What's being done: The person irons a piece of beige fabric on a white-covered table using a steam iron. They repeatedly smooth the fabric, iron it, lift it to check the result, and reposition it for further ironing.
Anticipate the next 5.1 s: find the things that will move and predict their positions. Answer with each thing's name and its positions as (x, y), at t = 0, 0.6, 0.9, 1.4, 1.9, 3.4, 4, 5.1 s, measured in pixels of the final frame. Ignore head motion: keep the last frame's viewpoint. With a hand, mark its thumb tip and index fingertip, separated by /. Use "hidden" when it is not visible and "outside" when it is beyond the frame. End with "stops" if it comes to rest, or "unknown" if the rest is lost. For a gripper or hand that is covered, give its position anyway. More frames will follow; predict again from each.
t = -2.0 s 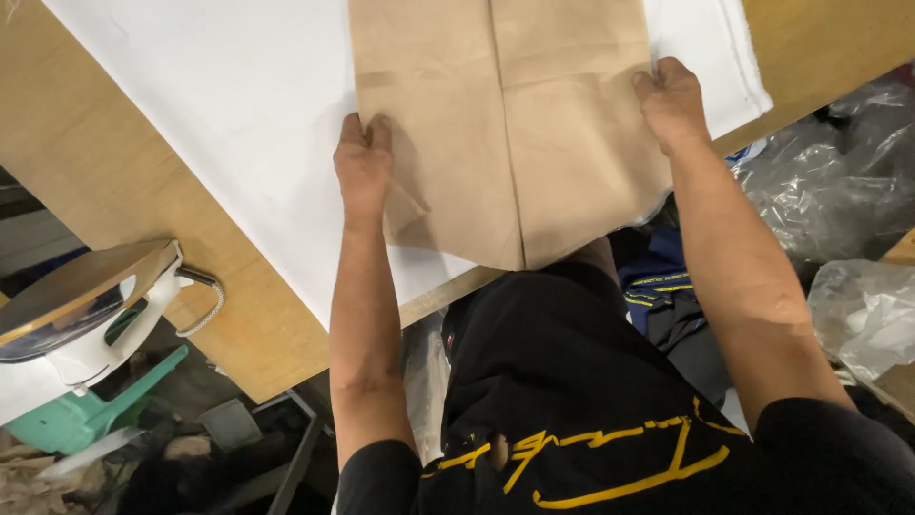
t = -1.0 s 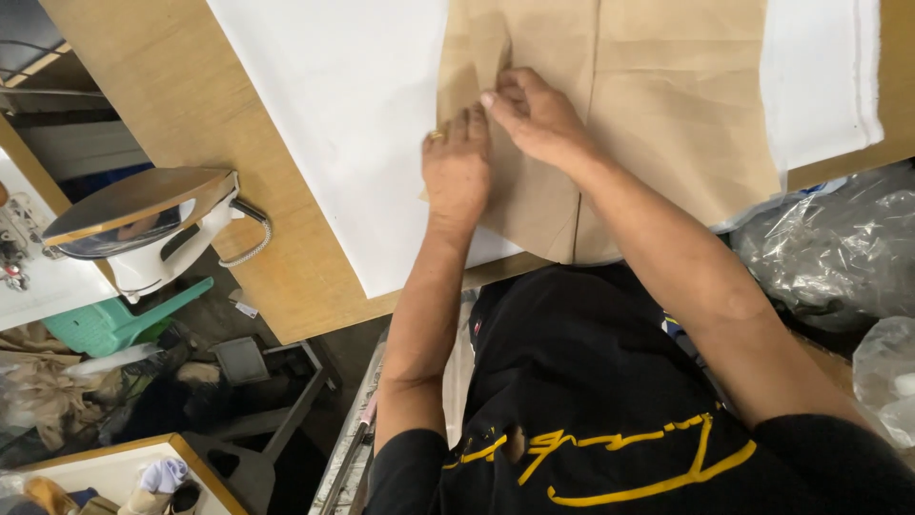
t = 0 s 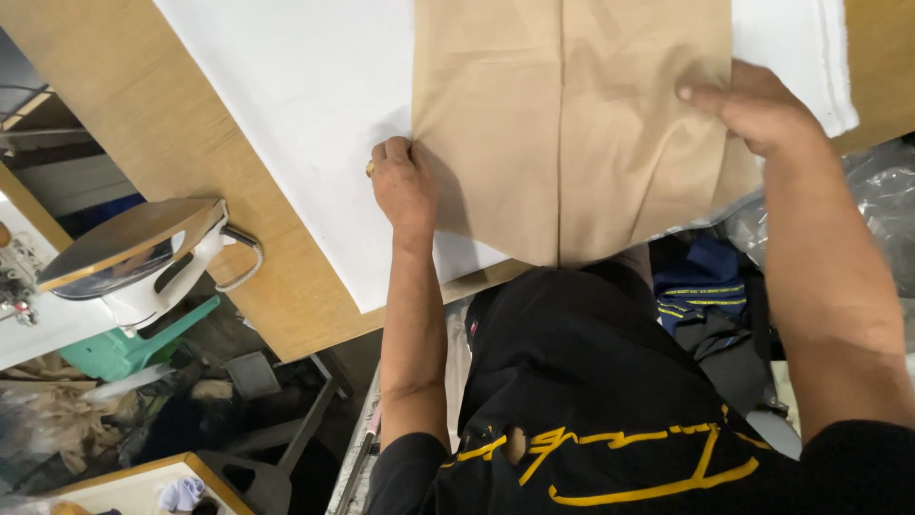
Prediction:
stack of beige fabric pieces: (569, 114) (569, 108) (564, 96) (570, 100) (574, 101) outside (871, 47) hidden
left hand: (409, 152)/(413, 156) (539, 150)/(539, 127) (665, 158)/(657, 152) (458, 184)/(419, 167) (464, 193)/(431, 184) outside outside (565, 27)/(566, 35)
right hand: (684, 93)/(690, 78) (686, 85)/(702, 58) (638, 81)/(647, 54) (685, 89)/(740, 69) (688, 108)/(763, 70) unknown

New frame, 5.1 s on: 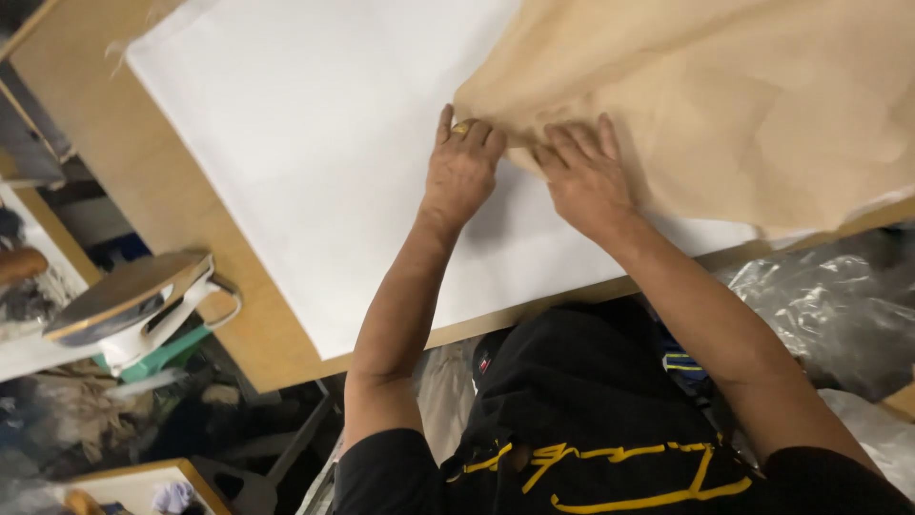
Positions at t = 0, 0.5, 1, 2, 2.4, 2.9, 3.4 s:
white and chrome iron: (136, 308) (136, 308) (136, 308) (284, 182) (281, 164) (360, 288) (324, 241)
beige fabric piece: (708, 107) (457, 178) (448, 186) stops
left hand: (492, 143)/(494, 148) (318, 288)/(324, 272) (174, 324)/(163, 325) (281, 183)/(277, 192) (265, 133)/(258, 142) (367, 315)/(350, 300) (325, 260)/(303, 232)
right hand: (549, 170)/(538, 152) (375, 235)/(382, 182) (368, 236)/(363, 179) (458, 233)/(488, 190) (529, 238)/(573, 204) (543, 237)/(579, 212) (571, 228)/(609, 205)

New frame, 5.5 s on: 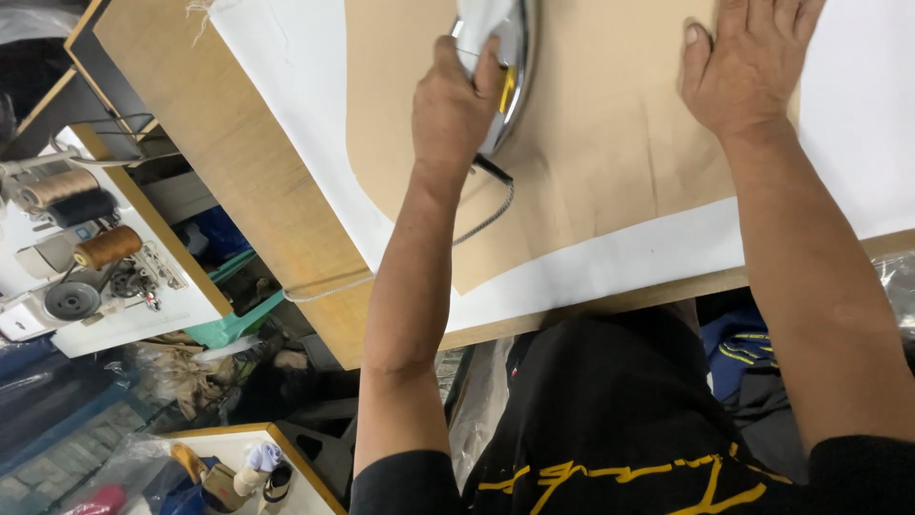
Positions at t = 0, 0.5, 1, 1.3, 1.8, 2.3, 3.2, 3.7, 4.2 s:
white and chrome iron: (489, 60) (537, 151) (482, 227) (542, 225) (550, 123) (685, 30) (633, 145) (690, 77) (756, 159)
left hand: (492, 48)/(462, 57) (550, 174)/(512, 157) (483, 253)/(461, 251) (551, 261)/(521, 248) (551, 142)/(518, 142) outside (638, 175)/(599, 163) (697, 94)/(654, 92) (779, 191)/(723, 161)

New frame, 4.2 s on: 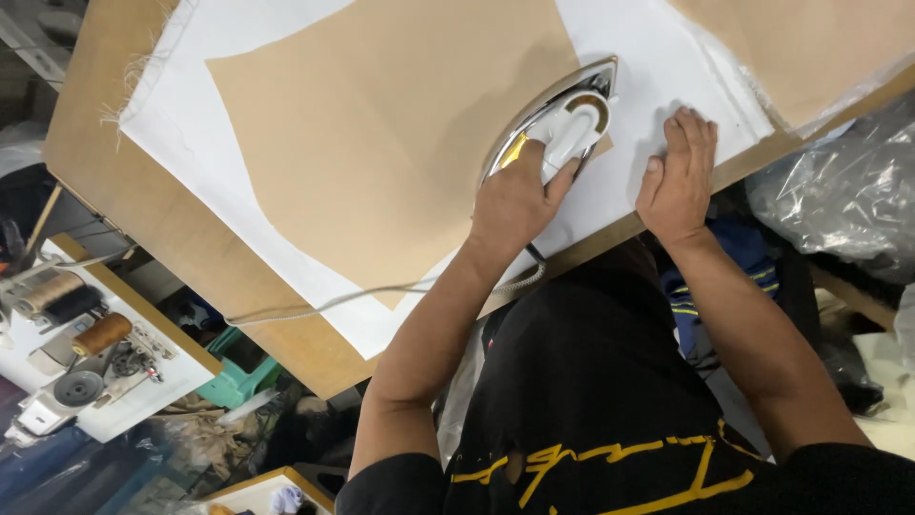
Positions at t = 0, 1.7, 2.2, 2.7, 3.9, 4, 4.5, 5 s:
white and chrome iron: (555, 136) (474, 209) (474, 223) (381, 291) (343, 101) (374, 68) (391, 51) (246, 215)
left hand: (573, 159)/(538, 143) (493, 235)/(470, 214) (495, 250)/(474, 229) (390, 317)/(374, 310) (338, 108)/(332, 111) (370, 61)/(358, 69) (382, 21)/(362, 39) (238, 237)/(225, 224)
right hand: (655, 157)/(668, 117) (582, 107)/(585, 67) unknown

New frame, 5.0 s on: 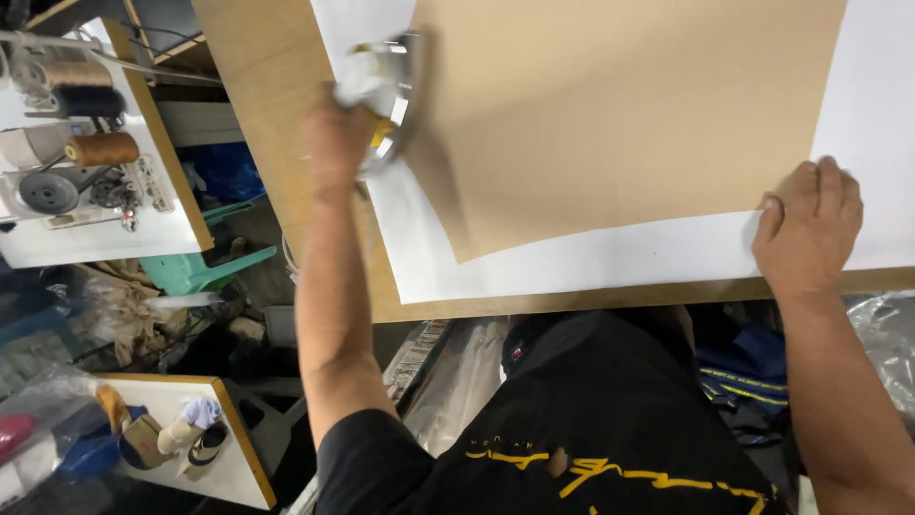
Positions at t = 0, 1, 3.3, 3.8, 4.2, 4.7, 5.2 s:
white and chrome iron: (379, 97) (238, 182) hidden hidden hidden hidden hidden
beige fabric piece: (615, 107) (586, 164) outside outside outside outside hidden
left hand: (360, 115)/(351, 95) (274, 201)/(265, 193) outside outside outside outside (475, 459)/(461, 438)
right hand: (775, 194)/(809, 163) (805, 158)/(813, 181) unknown

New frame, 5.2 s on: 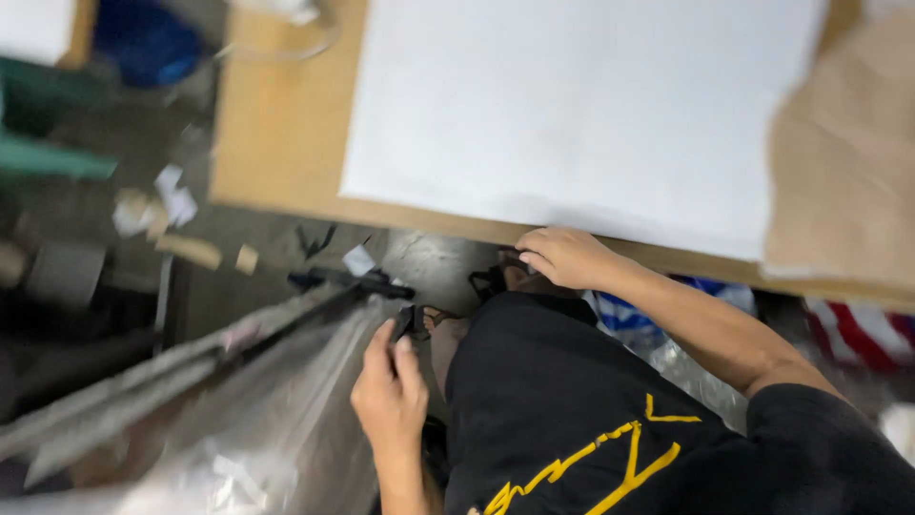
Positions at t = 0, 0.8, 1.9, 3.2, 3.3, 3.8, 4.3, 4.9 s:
beige fabric piece: hidden (815, 232) (815, 232) (820, 233) (828, 230) (827, 233) (828, 222) (632, 152)
left hand: (400, 349)/(387, 328) (603, 221)/(605, 209) (775, 149)/(756, 142) (830, 128)/(788, 140) (806, 126)/(778, 131) (794, 136)/(774, 149) (807, 116)/(789, 130) (470, 61)/(473, 75)
right hand: (520, 257)/(514, 251) (758, 194)/(779, 187) (799, 157)/(804, 162) (793, 167)/(792, 177) (795, 165)/(797, 172) (810, 161)/(805, 161) (811, 150)/(809, 149) (559, 129)/(582, 95)

